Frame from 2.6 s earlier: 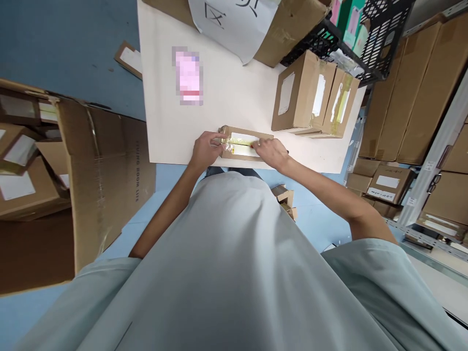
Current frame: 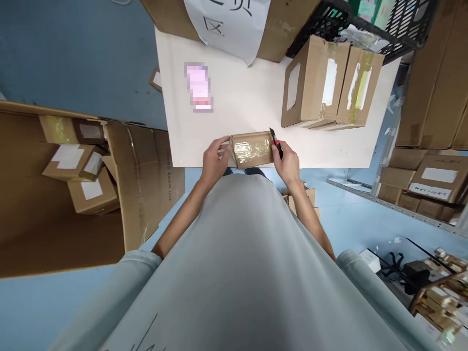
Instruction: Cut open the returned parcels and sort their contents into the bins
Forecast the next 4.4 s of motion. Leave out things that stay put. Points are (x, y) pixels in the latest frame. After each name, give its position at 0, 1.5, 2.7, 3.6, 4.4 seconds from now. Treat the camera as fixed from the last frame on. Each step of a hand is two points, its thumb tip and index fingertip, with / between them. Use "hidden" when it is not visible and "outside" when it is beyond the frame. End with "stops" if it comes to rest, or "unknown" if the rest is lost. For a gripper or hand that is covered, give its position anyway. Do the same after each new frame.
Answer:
small taped cardboard box: (251, 150) (252, 150) (250, 137) (252, 131) (251, 133)
red and black utility knife: (277, 145) (237, 159) (280, 155) (276, 141) (275, 138)
left hand: (232, 147)/(231, 136) (235, 143)/(237, 137) (232, 124)/(237, 115) (270, 137)/(268, 133) (271, 138)/(273, 133)
right hand: (274, 144)/(272, 146) (236, 164)/(237, 157) (280, 157)/(279, 152) (279, 143)/(273, 137) (277, 143)/(278, 132)

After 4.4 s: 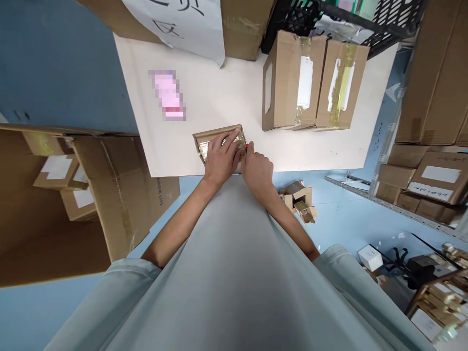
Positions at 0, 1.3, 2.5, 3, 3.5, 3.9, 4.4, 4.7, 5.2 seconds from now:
small taped cardboard box: (219, 144) (215, 145) (217, 149) (216, 149) (218, 149) (211, 148) (198, 153) (213, 151) (226, 153)
red and black utility knife: (246, 148) (243, 153) hidden hidden hidden (254, 152) (240, 151) (251, 156) (239, 153)
left hand: (241, 149)/(245, 143) (235, 154)/(239, 147) (236, 156)/(238, 149) (237, 154)/(239, 147) (237, 155)/(239, 149) (218, 156)/(216, 140) (187, 166)/(187, 148) (192, 160)/(187, 145) (204, 157)/(204, 146)
right hand: (247, 155)/(251, 141) (245, 164)/(247, 154) (250, 169)/(249, 157) (246, 159)/(245, 158) unknown

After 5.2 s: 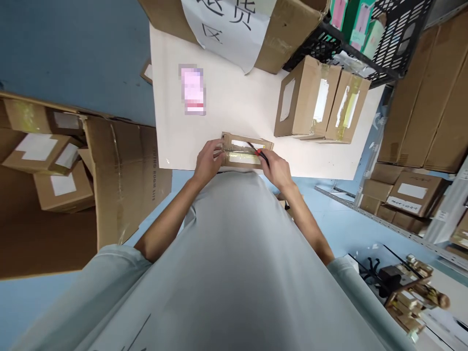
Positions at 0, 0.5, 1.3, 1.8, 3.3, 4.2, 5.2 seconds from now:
red and black utility knife: (259, 153) (238, 149) (274, 156) (277, 155) (275, 158) (267, 155) (226, 156)
left hand: (224, 153)/(224, 142) (227, 150)/(227, 142) (227, 146)/(225, 138) (228, 146)/(225, 139) (236, 157)/(224, 136) (230, 142)/(230, 135) (227, 142)/(230, 136)
right hand: (262, 156)/(259, 150) (243, 155)/(237, 146) (284, 158)/(275, 154) (283, 157)/(278, 155) (280, 149)/(269, 154) (261, 157)/(260, 157) (229, 164)/(231, 159)

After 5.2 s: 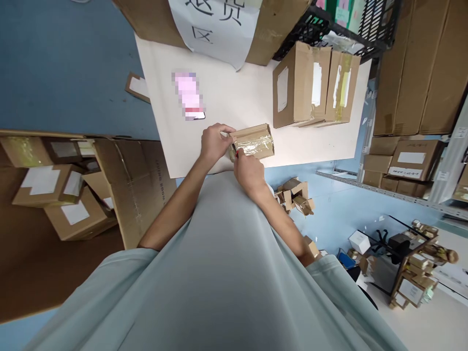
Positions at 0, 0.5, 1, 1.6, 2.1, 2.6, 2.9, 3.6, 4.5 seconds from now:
small taped cardboard box: (252, 142) (252, 147) (251, 141) (254, 136) (253, 139) (253, 142) (255, 143) (254, 143) (242, 147)
red and black utility knife: (236, 153) hidden hidden (279, 144) (276, 143) hidden hidden hidden (281, 143)
left hand: (233, 139)/(236, 134) (234, 140)/(235, 136) (232, 134)/(232, 131) (271, 141)/(270, 133) (269, 145)/(270, 136) (270, 149)/(272, 138) (269, 149)/(272, 141) (264, 152)/(270, 142) (232, 162)/(234, 147)

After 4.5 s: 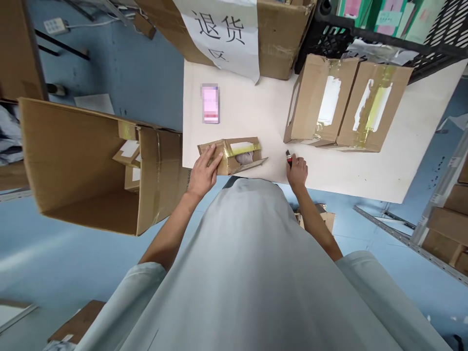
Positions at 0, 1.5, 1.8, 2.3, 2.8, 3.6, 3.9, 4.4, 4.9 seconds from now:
small taped cardboard box: (232, 155) (241, 154) (244, 148) (242, 153) (245, 154) (250, 154) (250, 154) (233, 161) (233, 161)
red and black utility knife: (290, 160) (288, 171) stops
translucent white wrapping bag: (245, 158) (254, 148) (254, 148) (254, 148) (254, 148) (261, 151) (261, 150) (254, 137) (244, 129)
pink illustrated card packet: hidden hidden hidden hidden hidden hidden hidden (252, 148) (241, 159)
left hand: (217, 166)/(223, 153) (227, 169)/(225, 157) (228, 167)/(223, 157) (229, 166)/(233, 151) (233, 160)/(237, 155) (254, 150)/(256, 154) (253, 150)/(257, 153) (238, 149)/(236, 149) (218, 143)/(226, 144)
right hand: (289, 163)/(292, 155) (271, 137)/(273, 130) (273, 126)/(278, 119) (266, 147)/(264, 138) (263, 167)/(268, 154) (270, 174)/(272, 156) (269, 173)/(272, 156) (265, 163)/(273, 148) (261, 157)/(266, 155)

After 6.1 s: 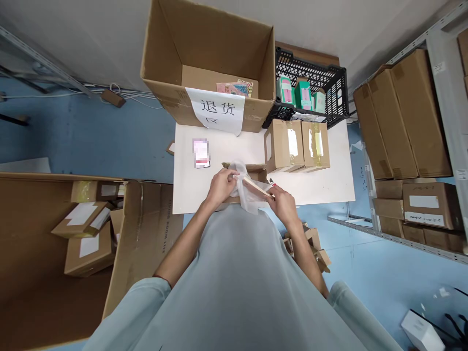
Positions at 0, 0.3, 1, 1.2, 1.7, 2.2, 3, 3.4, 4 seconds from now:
translucent white wrapping bag: (249, 190) (244, 186) (254, 183) (254, 183) (254, 183) (254, 183) (254, 183) (254, 183) hidden
pink illustrated card packet: (257, 189) (244, 181) (267, 167) (264, 166) (267, 171) (258, 165) (260, 161) (251, 158) (256, 166)
left hand: (234, 178)/(239, 176) (234, 181)/(235, 172) (256, 175)/(252, 171) (261, 174)/(255, 170) (250, 169)/(251, 162) (256, 174)/(249, 171) (247, 169)/(243, 169) (249, 167)/(245, 164) (243, 164)/(236, 158)
right hand: (267, 195)/(265, 196) (255, 182)/(251, 184) (279, 176)/(279, 180) (278, 177)/(276, 178) (281, 171)/(276, 175) (274, 166)/(272, 163) (274, 158)/(266, 157) (263, 162)/(263, 157) (268, 164)/(261, 164)

